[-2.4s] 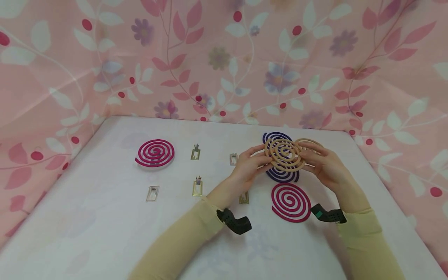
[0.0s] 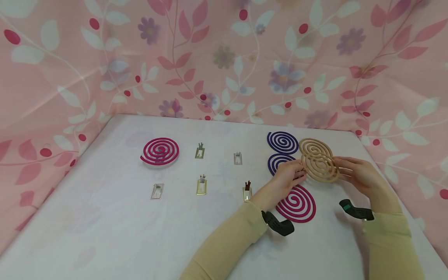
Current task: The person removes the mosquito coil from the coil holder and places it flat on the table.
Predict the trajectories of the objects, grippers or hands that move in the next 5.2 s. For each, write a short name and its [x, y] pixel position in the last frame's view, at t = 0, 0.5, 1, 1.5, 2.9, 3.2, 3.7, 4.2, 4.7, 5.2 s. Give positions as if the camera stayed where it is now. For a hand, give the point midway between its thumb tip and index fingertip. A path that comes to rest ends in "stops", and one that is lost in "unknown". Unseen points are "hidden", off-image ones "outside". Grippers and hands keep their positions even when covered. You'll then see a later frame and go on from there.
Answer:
tan mosquito coil: [321, 167] [323, 173] stops
left hand: [305, 164] [310, 168] [311, 170] [312, 171] [308, 164] [298, 146] [296, 144] [281, 148] [240, 157] [189, 168]
right hand: [334, 159] [336, 164] [340, 166] [344, 164] unknown

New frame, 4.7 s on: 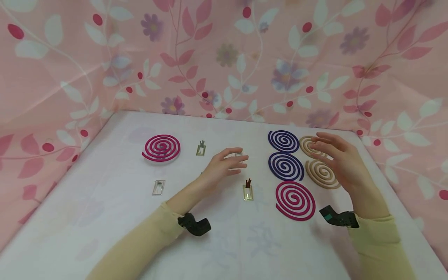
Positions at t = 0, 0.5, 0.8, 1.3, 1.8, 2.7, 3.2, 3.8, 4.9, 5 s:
left hand: [241, 155] [190, 165] [156, 159] [122, 147] [122, 138] [137, 142] [138, 141] stops
right hand: [316, 139] [277, 149] [251, 150] [218, 142] [200, 129] [183, 146] [180, 148] [180, 145] stops

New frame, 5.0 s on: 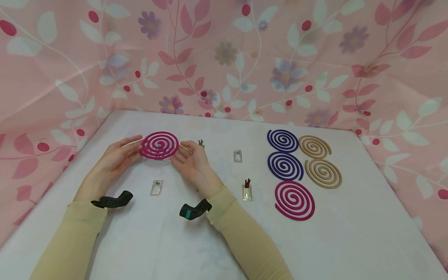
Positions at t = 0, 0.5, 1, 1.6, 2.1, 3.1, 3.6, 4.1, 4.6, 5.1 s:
magenta mosquito coil: [160, 145] [162, 141] [165, 138] [170, 138] [187, 148] [223, 169] [235, 169] [253, 173] [271, 177] [296, 179]
left hand: [137, 138] [139, 135] [141, 131] [148, 131] [167, 139] [203, 159] [216, 159] [236, 161] [253, 168] [277, 170]
right hand: [180, 142] [183, 136] [185, 133] [188, 134] [202, 144] [239, 165] [253, 164] [270, 167] [289, 173] [314, 174]

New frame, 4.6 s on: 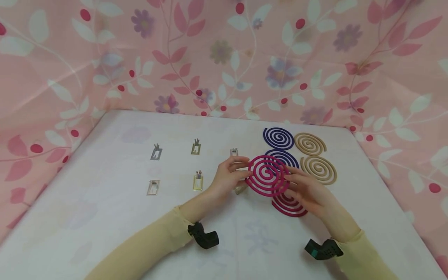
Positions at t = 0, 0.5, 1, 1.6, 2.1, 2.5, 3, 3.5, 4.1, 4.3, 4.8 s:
magenta mosquito coil: [267, 175] [291, 177] [307, 179] [320, 186] [327, 193] [330, 197] [331, 199] [332, 200] stops
left hand: [249, 166] [273, 168] [290, 169] [303, 176] [310, 187] [315, 194] [316, 195] stops
right hand: [285, 170] [310, 171] unknown

